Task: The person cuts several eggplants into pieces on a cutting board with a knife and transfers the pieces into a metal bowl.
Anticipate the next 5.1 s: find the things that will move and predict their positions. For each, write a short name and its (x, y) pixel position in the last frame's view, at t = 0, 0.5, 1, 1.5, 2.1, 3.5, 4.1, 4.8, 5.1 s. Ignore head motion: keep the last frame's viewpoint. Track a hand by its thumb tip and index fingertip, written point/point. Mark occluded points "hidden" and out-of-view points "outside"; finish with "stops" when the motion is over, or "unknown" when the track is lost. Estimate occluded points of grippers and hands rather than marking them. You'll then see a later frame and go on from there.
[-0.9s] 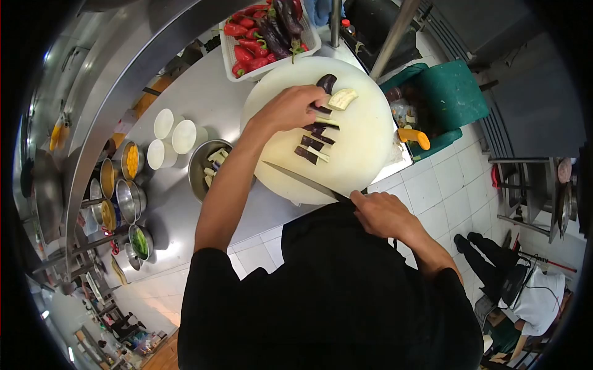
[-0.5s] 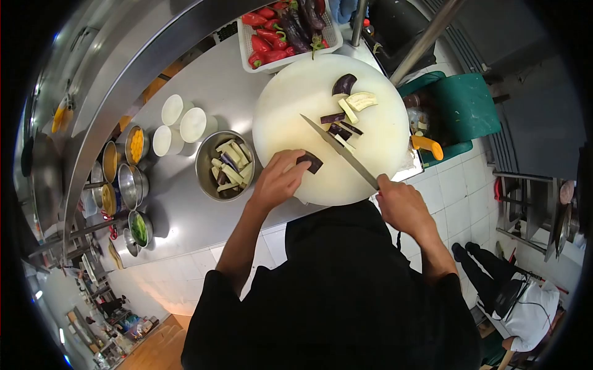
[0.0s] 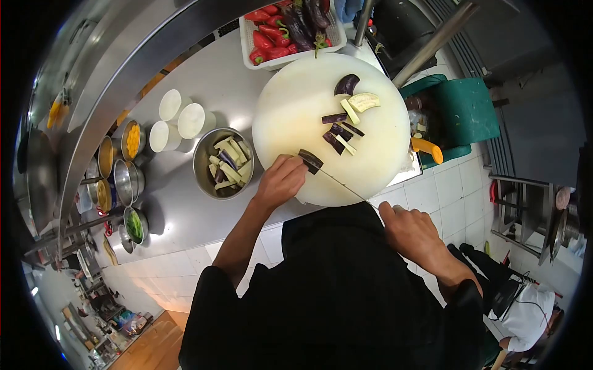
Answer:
kitchen knife: (346, 187) (353, 157) (333, 182) (334, 152) (338, 185) (346, 160) (341, 179) (386, 132) (400, 160)
eggplant slab with pale cut face: (364, 102) (364, 102) (376, 107) (310, 164) (313, 162) hidden hidden hidden hidden
curved purple eggplant chunk: (347, 84) (347, 84) (347, 84) (347, 84) (347, 84) (308, 153) (312, 155) hidden hidden
bunch of eggplant strips: (342, 130) (342, 130) (342, 130) (342, 130) (342, 130) (342, 130) (342, 130) (353, 135) (362, 135)
left hand: (299, 173)/(303, 168) (306, 158)/(311, 154) (368, 107)/(377, 99) (305, 180)/(309, 174) (298, 173)/(302, 167) (308, 155)/(300, 139) (305, 166)/(308, 159) (355, 164)/(341, 121) (376, 162)/(366, 113)
right hand: (392, 223)/(391, 217) (392, 206)/(392, 195) (372, 218)/(370, 207) (371, 199)/(371, 189) (384, 222)/(384, 217) (375, 204)/(381, 198) (386, 216)/(384, 208) (416, 180)/(415, 171) (424, 190)/(427, 189)

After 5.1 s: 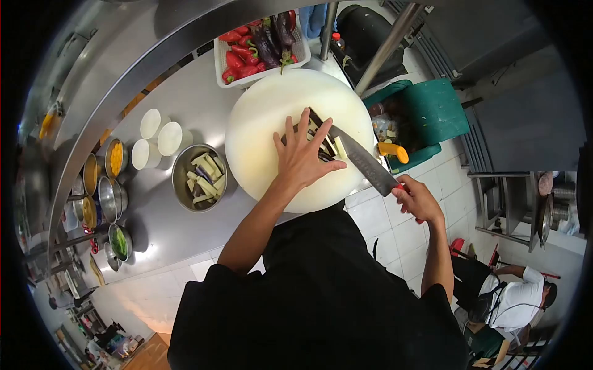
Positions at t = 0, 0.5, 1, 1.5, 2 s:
kitchen knife: (365, 164) (332, 176) (250, 162) (388, 155) (392, 156)
bunch of eggplant strips: (323, 142) (307, 161) (202, 178) stops
dark eggplant strip: (315, 117) (315, 117) (315, 117) (315, 117) (313, 148)
pale eggplant strip: (340, 148) (340, 148) (331, 155) (324, 160) (308, 161)
left hand: (341, 167)/(328, 121) (322, 168)/(312, 149) (205, 166)/(192, 159) (311, 168)/(316, 159) (299, 151)/(314, 147)
right hand: (391, 190)/(395, 189) (351, 183)/(366, 185) (283, 159)/(298, 152) (410, 186)/(413, 199) (406, 189)/(407, 202)

